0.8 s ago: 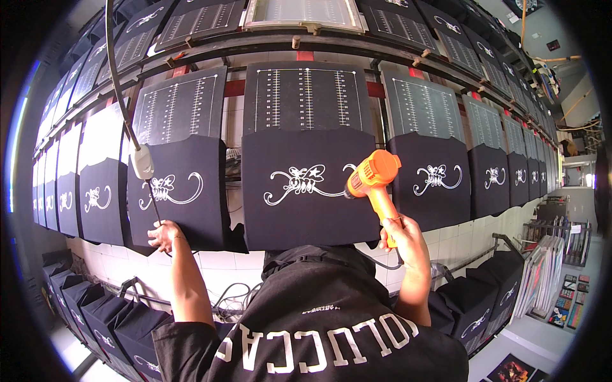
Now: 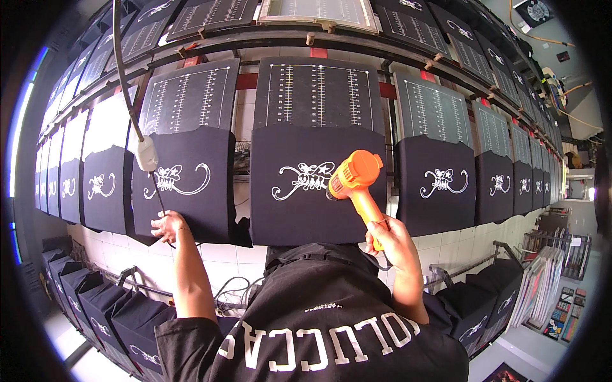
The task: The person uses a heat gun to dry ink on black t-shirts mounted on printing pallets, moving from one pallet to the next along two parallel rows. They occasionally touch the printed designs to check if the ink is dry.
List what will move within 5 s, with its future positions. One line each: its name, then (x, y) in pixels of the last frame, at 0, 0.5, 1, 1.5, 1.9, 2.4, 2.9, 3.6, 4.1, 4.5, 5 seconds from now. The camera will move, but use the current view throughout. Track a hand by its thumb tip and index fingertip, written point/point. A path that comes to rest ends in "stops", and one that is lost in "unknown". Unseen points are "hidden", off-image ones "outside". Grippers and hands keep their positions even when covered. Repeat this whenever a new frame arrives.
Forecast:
orange heat gun: (359, 183) (338, 172) (347, 155) (345, 158) (330, 167) (314, 156) (285, 161) (310, 164) (336, 178) (318, 181) (306, 179)
power cord with white socket: (146, 155) (155, 154) (144, 170) (154, 171) (153, 152) (158, 148) (161, 153) (155, 151) (156, 149) stops
left hand: (161, 213)/(153, 223) (163, 213)/(154, 220) (148, 221)/(143, 223) (148, 217)/(144, 219) stops
right hand: (370, 223)/(365, 225) (350, 211)/(347, 214) (349, 190)/(345, 196) (346, 196)/(344, 199) (338, 205)/(335, 208) (322, 194)/(320, 198) (297, 199)/(301, 201) (317, 204)/(319, 206) (343, 214)/(341, 218) (329, 220)/(328, 222) (315, 220)/(316, 221)

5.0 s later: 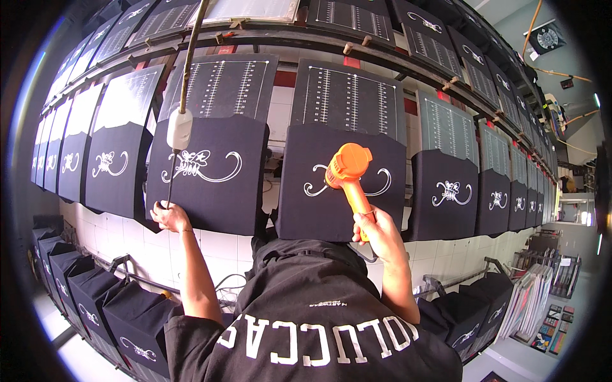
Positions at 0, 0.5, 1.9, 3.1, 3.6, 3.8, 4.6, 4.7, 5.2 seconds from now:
orange heat gun: (350, 176) (331, 189) (226, 151) (232, 148) (232, 160) (228, 165) (201, 175) (196, 173) (178, 163)
power cord with white socket: (180, 130) (176, 126) (69, 146) (90, 143) (86, 142) (94, 137) (92, 139) (91, 140) (99, 139)
left hand: (162, 202)/(155, 202) (162, 202)/(155, 203) (84, 198)/(83, 198) (102, 190)/(98, 196) stops
right hand: (358, 213)/(354, 216) (347, 225)/(346, 228) (224, 185)/(232, 170) (226, 170)/(234, 170) (226, 185)/(233, 184) (223, 190)/(229, 188) (198, 199)/(205, 195) (192, 197)/(200, 193) (176, 185)/(183, 184)

